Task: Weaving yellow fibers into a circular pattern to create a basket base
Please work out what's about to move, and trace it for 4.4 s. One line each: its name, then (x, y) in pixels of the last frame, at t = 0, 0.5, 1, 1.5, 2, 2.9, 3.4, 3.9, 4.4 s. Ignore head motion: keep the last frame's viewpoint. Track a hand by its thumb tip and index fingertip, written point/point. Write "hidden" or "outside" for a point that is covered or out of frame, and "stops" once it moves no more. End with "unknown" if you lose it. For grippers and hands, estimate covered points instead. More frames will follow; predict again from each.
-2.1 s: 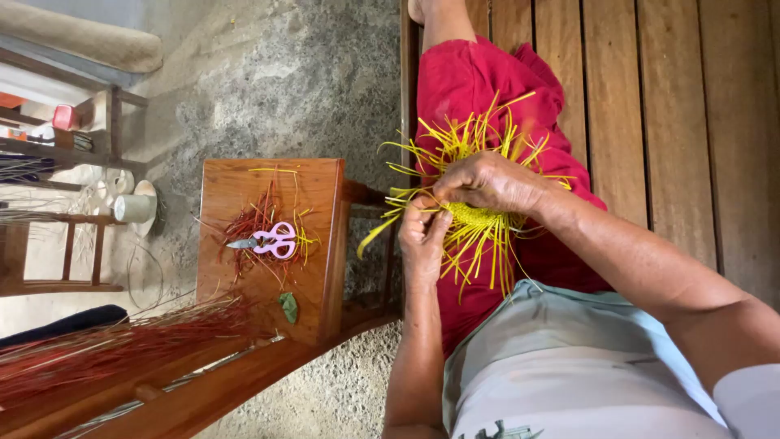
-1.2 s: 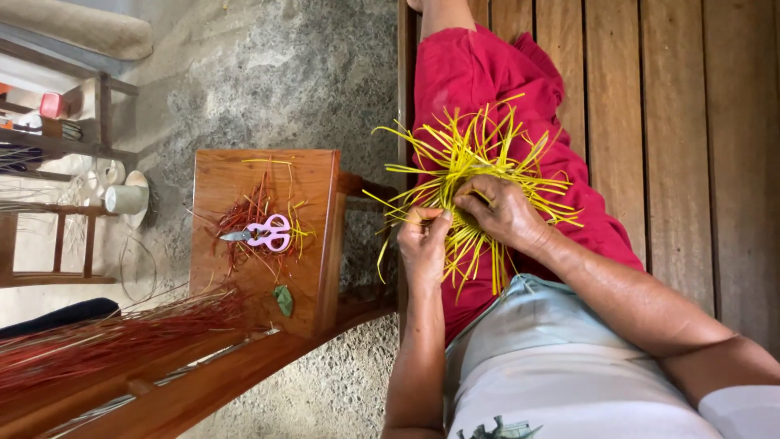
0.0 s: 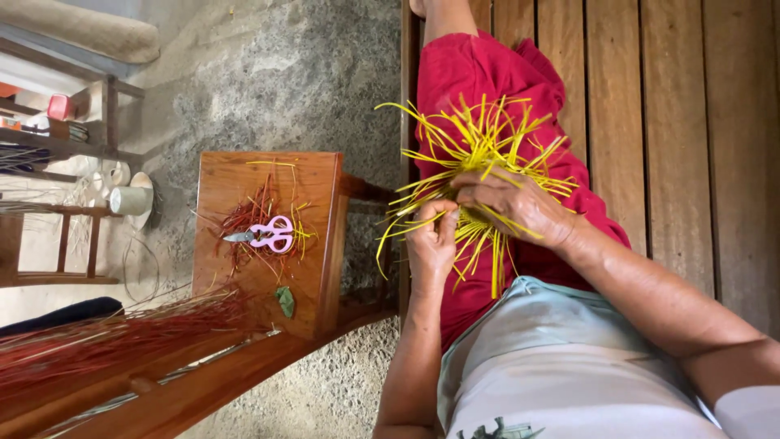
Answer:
yellow woven fiber basket: (478, 195) (478, 202) (477, 200) (482, 198) (482, 202) (483, 200) (483, 199) (488, 204) (485, 214)
left hand: (452, 212)/(455, 207) (453, 215)/(445, 209) (448, 212)/(444, 210) (455, 215)/(451, 209) (453, 211)/(455, 206) (452, 210)/(450, 205) (459, 219)/(456, 212) (452, 234)/(456, 232) (446, 253)/(446, 250)
right hand: (466, 206)/(454, 200) (441, 205)/(435, 204) (458, 201)/(456, 199) (465, 203)/(467, 203) (465, 188)/(454, 186) (467, 192)/(465, 191) (469, 206)/(468, 211) (461, 213)/(464, 217) (457, 237)/(456, 230)

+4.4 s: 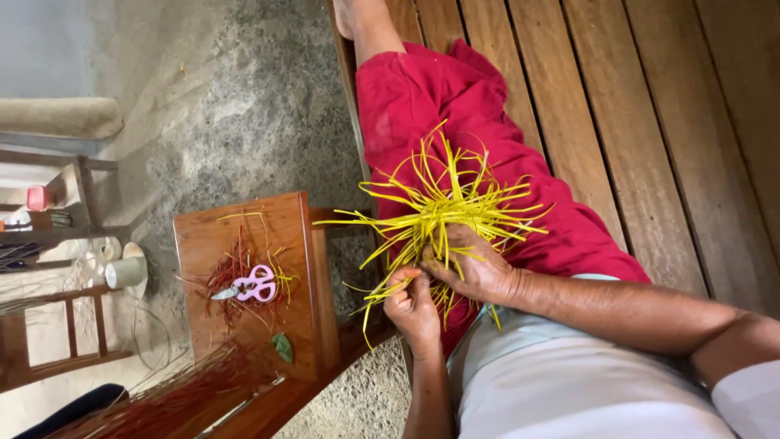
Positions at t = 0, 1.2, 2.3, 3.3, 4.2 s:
yellow woven fiber basket: (448, 232) (427, 240) (436, 235) stops
left hand: (421, 277)/(419, 275) (410, 266)/(410, 261) (420, 263)/(412, 258) (420, 259)/(414, 252) (416, 258)/(415, 251)
right hand: (424, 263)/(423, 255) (427, 247)/(402, 251) (421, 260)/(413, 255) (433, 243)/(430, 244) (428, 247)/(429, 245)

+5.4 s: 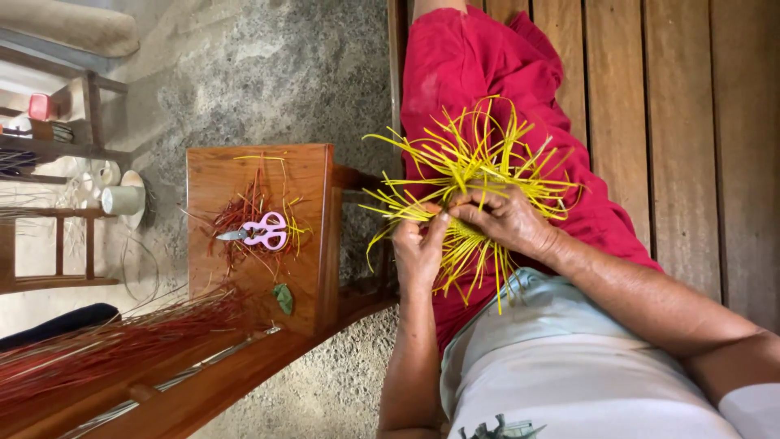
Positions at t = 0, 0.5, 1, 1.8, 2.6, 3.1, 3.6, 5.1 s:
yellow woven fiber basket: (473, 200) (474, 196) (475, 197) (474, 198) (471, 201) (471, 201) (469, 201) (467, 180)
right hand: (455, 209)/(451, 206) (464, 196)/(463, 190) (462, 216)/(460, 210) (457, 213)/(455, 210) (458, 210)/(457, 213) (451, 214)/(444, 211) (437, 195)/(430, 198) (447, 199)/(447, 195)

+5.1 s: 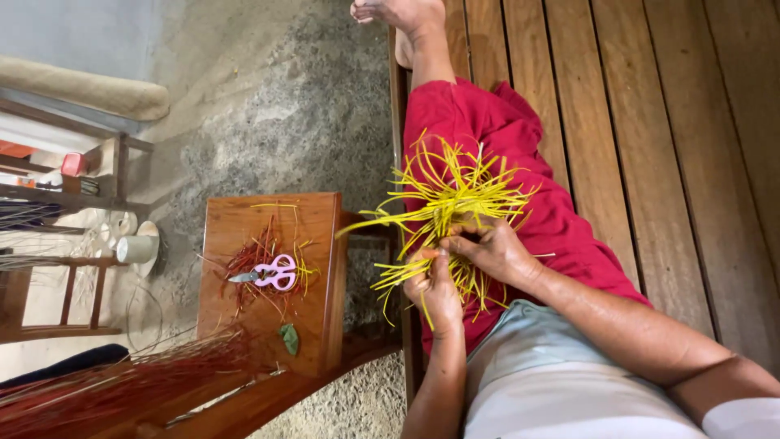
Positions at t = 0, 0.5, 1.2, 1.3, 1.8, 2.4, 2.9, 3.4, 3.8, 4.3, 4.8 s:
left hand: (443, 255)/(437, 256) (336, 274)/(333, 282) (439, 261)/(432, 252) (441, 262)/(436, 254) (441, 258)/(438, 253) (443, 257)/(445, 254) (442, 251)/(430, 242) (439, 255)/(438, 254) (441, 254)/(436, 255) (446, 251)/(447, 252) (442, 250)/(444, 245)
right hand: (445, 239)/(445, 235) (452, 237)/(450, 239) (451, 243)/(446, 242) (454, 244)/(447, 243) (457, 243)/(456, 247) (452, 249)/(442, 247) (439, 241)/(429, 241) (449, 250)/(440, 247) (452, 236)/(449, 237) (454, 238)/(454, 240) (455, 232)/(445, 230)

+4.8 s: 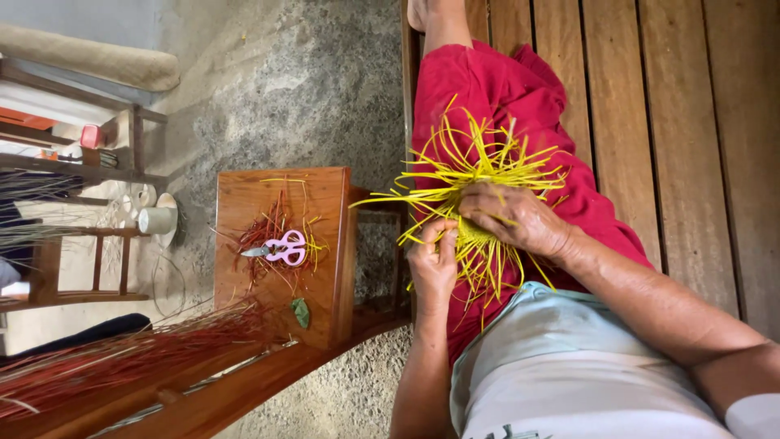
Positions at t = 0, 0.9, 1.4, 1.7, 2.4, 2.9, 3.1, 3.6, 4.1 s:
right hand: (467, 213)/(457, 210) (460, 223)/(453, 221) (477, 210)/(472, 209) (482, 219)/(474, 214) (480, 220)/(479, 223) (478, 220)/(480, 229) (476, 219)/(472, 221) (478, 227)/(468, 221) (470, 215)/(466, 213)

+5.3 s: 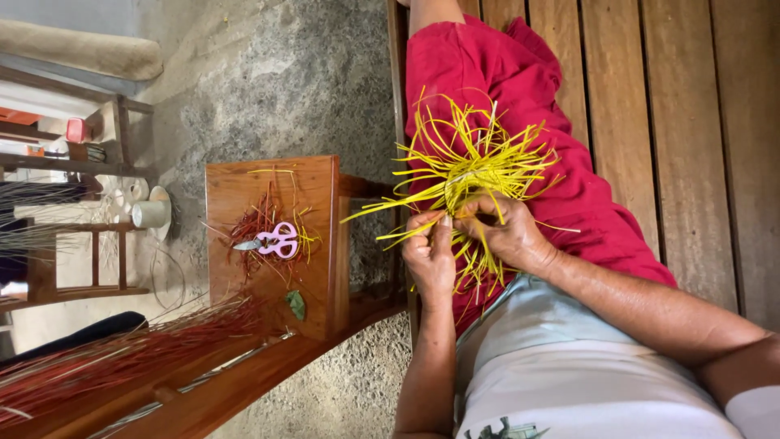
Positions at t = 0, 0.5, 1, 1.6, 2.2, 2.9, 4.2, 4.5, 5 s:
right hand: (460, 222)/(459, 218) (458, 219)/(458, 217) (462, 217)/(458, 213) (447, 194)/(433, 196) (458, 215)/(449, 205) (466, 196)/(468, 205) (456, 198)/(447, 197) (443, 206)/(433, 207) (451, 210)/(446, 204)

